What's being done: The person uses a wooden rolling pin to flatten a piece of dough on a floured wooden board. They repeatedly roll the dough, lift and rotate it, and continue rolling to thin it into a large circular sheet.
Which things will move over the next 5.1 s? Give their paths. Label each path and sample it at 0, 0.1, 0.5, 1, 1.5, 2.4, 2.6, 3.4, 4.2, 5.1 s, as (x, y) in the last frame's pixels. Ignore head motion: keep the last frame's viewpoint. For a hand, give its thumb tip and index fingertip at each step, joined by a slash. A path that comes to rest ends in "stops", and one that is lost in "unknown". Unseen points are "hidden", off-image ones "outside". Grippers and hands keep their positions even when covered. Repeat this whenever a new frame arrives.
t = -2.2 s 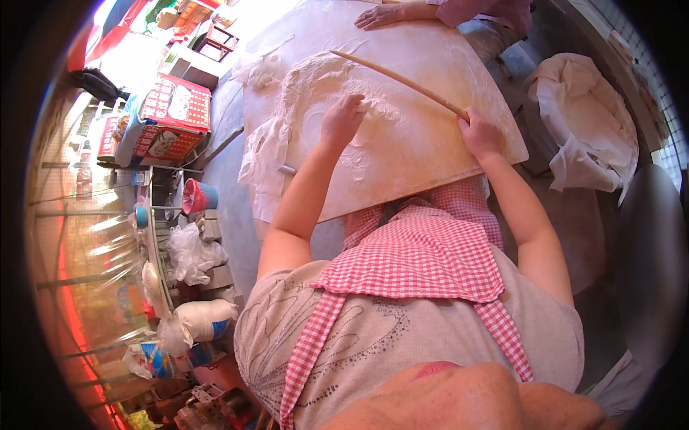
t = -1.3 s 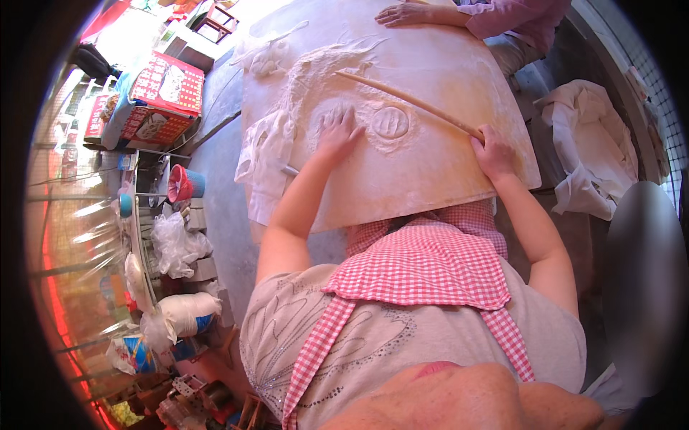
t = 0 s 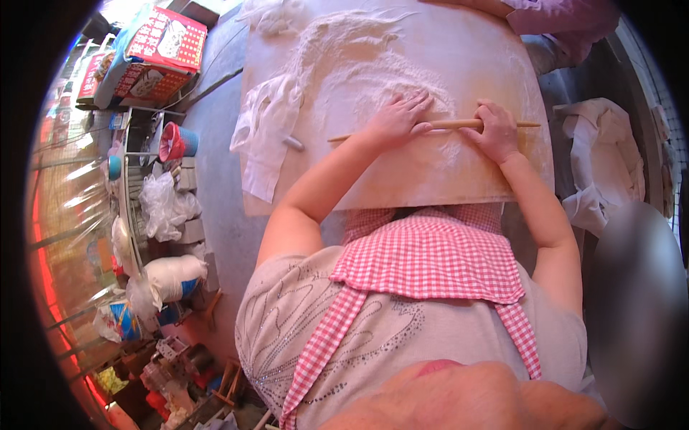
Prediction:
wooden rolling pin: (436, 126) (438, 135) (441, 119) (441, 106) (439, 140) (444, 120) (444, 144) (446, 95) (445, 107) (453, 102)
round piece of dough: (413, 116) (414, 121) (426, 112) (424, 119) (425, 139) (429, 129) (427, 130) (427, 109) (427, 102) (429, 109)
left hand: (426, 128)/(425, 95) (418, 151)/(420, 115) (417, 114)/(415, 79) (411, 108)/(404, 71) (406, 142)/(402, 100) (410, 127)/(404, 91) (409, 163)/(411, 128) (408, 91)/(391, 57) (415, 116)/(416, 84) (407, 90)/(400, 55)
right hand: (464, 132)/(477, 119) (467, 144)/(481, 134) (464, 104)/(479, 86) (466, 86)/(484, 76) (460, 124)/(479, 104) (458, 112)/(474, 89) (465, 152)/(477, 137) (464, 74)/(486, 54) (459, 106)/(473, 83) (480, 85)/(501, 68)

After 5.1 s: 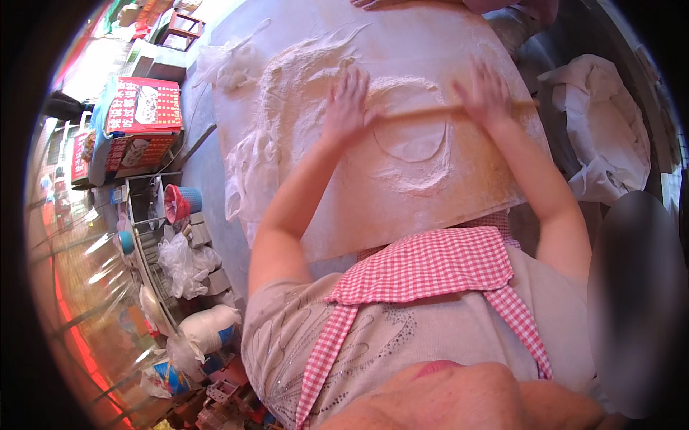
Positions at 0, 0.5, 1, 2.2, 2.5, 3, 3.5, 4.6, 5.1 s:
wooden rolling pin: (431, 112) (433, 106) (433, 105) (430, 144) (442, 117) (432, 146) (448, 100) (427, 141) (446, 107)
round piece of dough: (409, 125) (407, 118) (405, 115) (402, 121) (400, 114) (401, 113) (404, 102) (393, 129) (400, 135)
left hand: (381, 114)/(363, 78) (378, 100)/(356, 66) (380, 111)/(359, 76) (373, 164)/(362, 123) (386, 111)/(373, 77) (383, 129)/(368, 94) (369, 115)/(355, 112) (421, 187)/(414, 144) unknown
right hand: (454, 85)/(471, 58) (461, 75)/(483, 49) (462, 85)/(481, 62) (463, 157)/(476, 128) (475, 110)/(491, 93) (469, 147)/(483, 133) (474, 128)/(483, 119) (454, 163)/(448, 179) (491, 125)/(496, 114)

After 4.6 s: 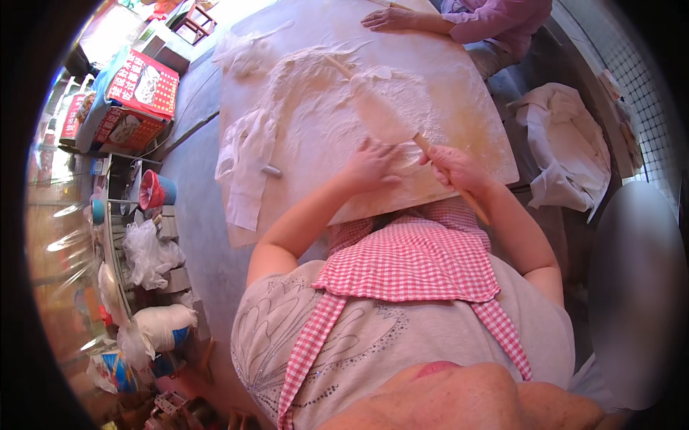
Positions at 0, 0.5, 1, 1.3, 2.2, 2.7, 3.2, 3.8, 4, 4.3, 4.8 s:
wooden rolling pin: (409, 129) (425, 115) (405, 140) (400, 109) (409, 171) (409, 179) (407, 156) (418, 135) (406, 128) (409, 125) (434, 94)
round piece of dough: (382, 116) (385, 128) (387, 137) (388, 133) (386, 133) (387, 132) (389, 129) (406, 116) (390, 115) (392, 131) (402, 127)
right hand: (431, 147)/(424, 164) (462, 133)/(467, 123) (439, 132)/(448, 120) (434, 108)/(445, 85) (451, 185)/(461, 156) (450, 194)/(459, 178) (450, 162)/(458, 152) (429, 153)/(428, 159) (428, 152)/(424, 164) (440, 160)/(442, 154) (477, 109)/(481, 102)

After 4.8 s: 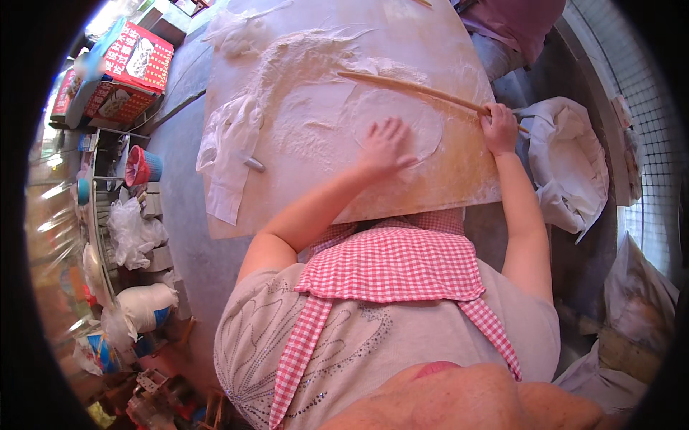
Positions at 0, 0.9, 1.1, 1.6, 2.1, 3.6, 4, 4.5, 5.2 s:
wooden rolling pin: (436, 94) (407, 161) (419, 119) (420, 134) (402, 163) (404, 149) (423, 115) (423, 135) (494, 119)
round piece of dough: (397, 126) (394, 128) (396, 127) (393, 130) (394, 125) (395, 126) (393, 117) (421, 121) (482, 96)
left hand: (412, 162)/(405, 126) (352, 181)/(349, 136) (367, 113)/(355, 78) (380, 114)/(377, 80) (345, 172)/(353, 134) (381, 138)/(383, 103) (356, 121)/(343, 111) (411, 162)/(407, 159) (426, 102)/(418, 74)
right hand: (480, 115)/(485, 109) (449, 172)/(464, 141) (462, 118)/(480, 98) (471, 139)/(485, 125) (438, 182)/(455, 157) (454, 175)/(465, 169) (454, 158)/(463, 156) (425, 161)/(418, 170) (512, 150)/(501, 161)

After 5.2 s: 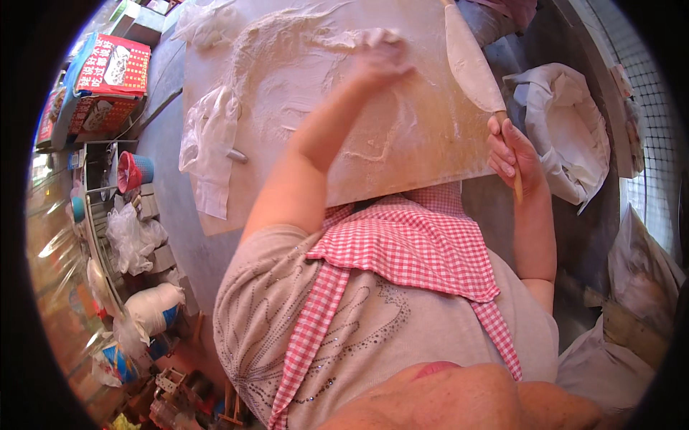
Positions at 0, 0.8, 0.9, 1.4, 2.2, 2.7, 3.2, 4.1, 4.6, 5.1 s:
wooden rolling pin: (487, 86) (456, 108) (438, 111) (368, 76) (387, 142) (385, 128) (382, 94) (384, 66) (384, 155) (391, 153)
round piece of dough: (472, 62) (442, 82) (425, 94) (371, 81) (382, 124) (386, 115) (380, 95) (381, 67) (376, 105) (376, 105)
left hand: (414, 71)/(403, 43) (331, 84)/(320, 60) (335, 86)/(325, 58) (322, 78)/(308, 66) (375, 167)/(368, 137) (379, 130)/(367, 100) (374, 106)/(369, 79) (325, 65)/(321, 53) (330, 141)/(336, 123) (348, 135)/(339, 106)
right hand: (507, 119)/(496, 131) (471, 138)/(465, 148) (460, 155)/(457, 164) (442, 94)/(456, 98) (401, 177)/(409, 142) (398, 134)/(411, 98) (394, 100)/(397, 79) (418, 86)/(434, 47) (446, 162)/(453, 154) (445, 180)/(453, 176)

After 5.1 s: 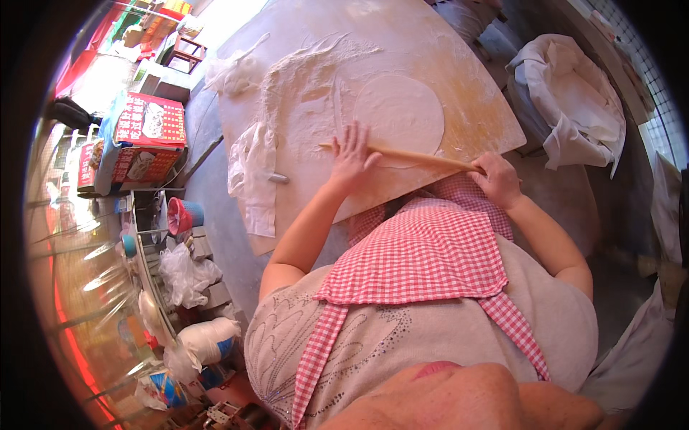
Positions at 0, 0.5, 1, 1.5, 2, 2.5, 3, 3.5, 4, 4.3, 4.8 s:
wooden rolling pin: (418, 157) (412, 128) (429, 109) (379, 93) (399, 115) (406, 148) (388, 97) (419, 153) (387, 67) (398, 93) (428, 124)
round piece of dough: (394, 118) (416, 111) (415, 104) (386, 103) (399, 106) (400, 119) (388, 97) (418, 151) (387, 66) (395, 83) (402, 104)
left hand: (377, 150)/(364, 125) (404, 112)/(409, 111) (375, 121)/(359, 98) (342, 99)/(332, 92) (387, 133)/(374, 106) (420, 169)/(408, 142) (380, 107)/(366, 86) (402, 178)/(405, 151) (347, 71)/(341, 63) (347, 103)/(341, 91) (393, 106)/(386, 83)
right hand: (472, 171)/(478, 165) (434, 152)/(433, 159) (460, 133)/(463, 147) (441, 87)/(457, 88) (421, 124)/(426, 98) (415, 179)/(412, 143) (396, 98)/(399, 74) (432, 153)/(429, 134) (409, 64)/(421, 31) (441, 105)/(442, 63) (477, 133)/(481, 124)

